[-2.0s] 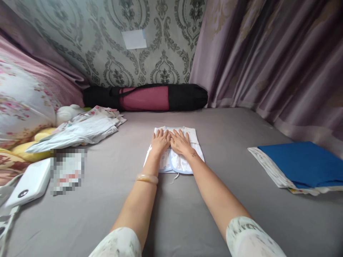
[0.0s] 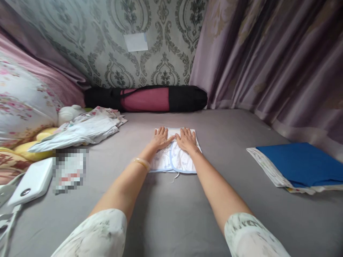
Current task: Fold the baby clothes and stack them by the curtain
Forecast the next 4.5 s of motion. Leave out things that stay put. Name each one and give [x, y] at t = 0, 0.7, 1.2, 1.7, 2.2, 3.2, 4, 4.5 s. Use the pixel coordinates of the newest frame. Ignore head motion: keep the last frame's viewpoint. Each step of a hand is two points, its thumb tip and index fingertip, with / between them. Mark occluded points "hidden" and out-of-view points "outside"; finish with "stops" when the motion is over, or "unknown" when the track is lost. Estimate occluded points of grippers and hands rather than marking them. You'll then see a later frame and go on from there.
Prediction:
white baby shirt with blue trim: [175, 151] [175, 151] [175, 151] [175, 151] [175, 151] [176, 151] [175, 151] [175, 141]
left hand: [174, 137]/[167, 129] [173, 142]/[169, 133] [173, 159]/[174, 148] [168, 161]/[167, 148] [150, 174]/[153, 170] [148, 168]/[151, 166] [146, 167]/[152, 165] [149, 142]/[152, 141]
right hand: [177, 134]/[182, 129] [182, 141]/[181, 133] [174, 159]/[175, 146] [182, 158]/[180, 145] [203, 181]/[198, 182] [206, 171]/[198, 167] [206, 170]/[197, 167] [203, 145]/[196, 141]

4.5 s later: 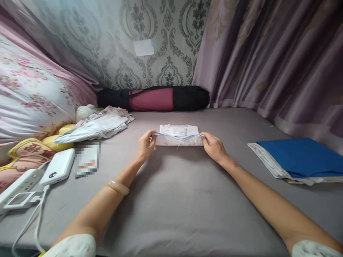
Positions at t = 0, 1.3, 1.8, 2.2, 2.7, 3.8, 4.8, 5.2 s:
left hand: [155, 136]/[158, 135] [160, 126]/[160, 129] [160, 126]/[159, 128] [170, 126]/[170, 125] [178, 131]/[178, 128] [169, 130]/[165, 126] [175, 129]/[171, 125] [174, 130]/[170, 127]
right hand: [204, 139]/[198, 135] [198, 128]/[199, 129] [199, 128]/[201, 127] [192, 124]/[191, 123] [180, 133]/[178, 128] [185, 131]/[189, 126] stops

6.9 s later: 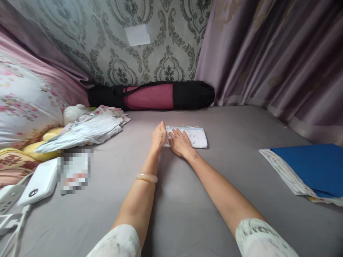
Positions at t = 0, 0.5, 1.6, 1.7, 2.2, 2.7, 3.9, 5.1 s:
left hand: [162, 122]/[167, 125] [145, 122]/[153, 123] [149, 125]/[150, 125] [151, 124]/[154, 124] [154, 124]/[163, 125] [154, 125]/[162, 126] [184, 136]/[184, 132] [176, 134]/[176, 130]
right hand: [170, 139]/[169, 133] [164, 136]/[166, 129] [162, 131]/[163, 126] [167, 132]/[169, 126] [173, 133]/[173, 128] [179, 136]/[180, 130] [200, 131]/[203, 131] [186, 133]/[185, 127]

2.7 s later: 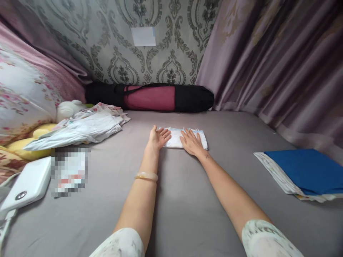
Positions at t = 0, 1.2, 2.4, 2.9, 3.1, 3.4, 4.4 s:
left hand: [156, 126]/[164, 127] [186, 138]/[186, 134] [178, 135]/[178, 131] [168, 128]/[169, 126] [166, 124]/[165, 122] [166, 126]/[166, 124] [162, 133]/[164, 131]
right hand: [181, 138]/[181, 132] [201, 134]/[202, 134] [188, 135]/[186, 129] [199, 133]/[195, 131] [199, 132]/[196, 129] [198, 132]/[196, 130] [207, 137]/[204, 136]

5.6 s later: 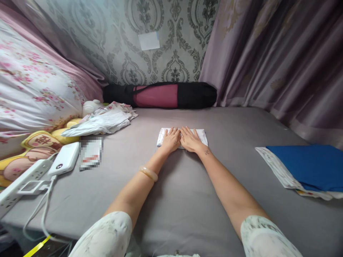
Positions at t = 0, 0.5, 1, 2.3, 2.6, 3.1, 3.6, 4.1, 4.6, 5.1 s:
left hand: [179, 137]/[180, 130] [181, 136]/[181, 130] [180, 136]/[177, 130] [159, 119]/[165, 120] [147, 123]/[156, 122] [147, 125]/[156, 123] [148, 124]/[156, 123] [146, 125]/[152, 124] [145, 124]/[151, 123] [148, 122]/[154, 123]
right hand: [182, 138]/[180, 129] [183, 138]/[181, 130] [182, 137]/[184, 130] [189, 132]/[192, 127] [189, 135]/[192, 130] [177, 136]/[179, 130] [171, 135]/[174, 129] [168, 134]/[170, 130] [160, 135]/[163, 128] [172, 134]/[174, 128]

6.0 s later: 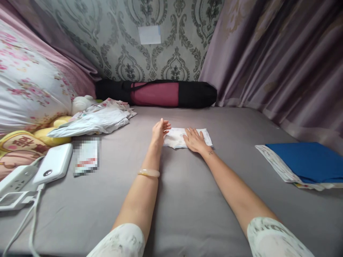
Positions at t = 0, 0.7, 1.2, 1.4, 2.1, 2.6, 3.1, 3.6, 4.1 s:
white baby shirt with blue trim: [186, 138] [186, 138] [186, 138] [186, 138] [186, 139] [203, 139] [276, 146] [320, 154] [328, 159]
left hand: [162, 118]/[167, 122] [184, 136]/[182, 130] [174, 131]/[172, 128] [165, 131]/[161, 133] [170, 135]/[165, 135] [188, 129]/[184, 131] [250, 136]/[244, 137] [292, 146]/[286, 151] [300, 153]/[296, 158]
right hand: [184, 136]/[185, 130] [192, 135]/[194, 130] [203, 129]/[201, 128] [211, 133]/[212, 139] [204, 139]/[205, 139] [220, 136]/[220, 137] [308, 144]/[314, 142] outside outside

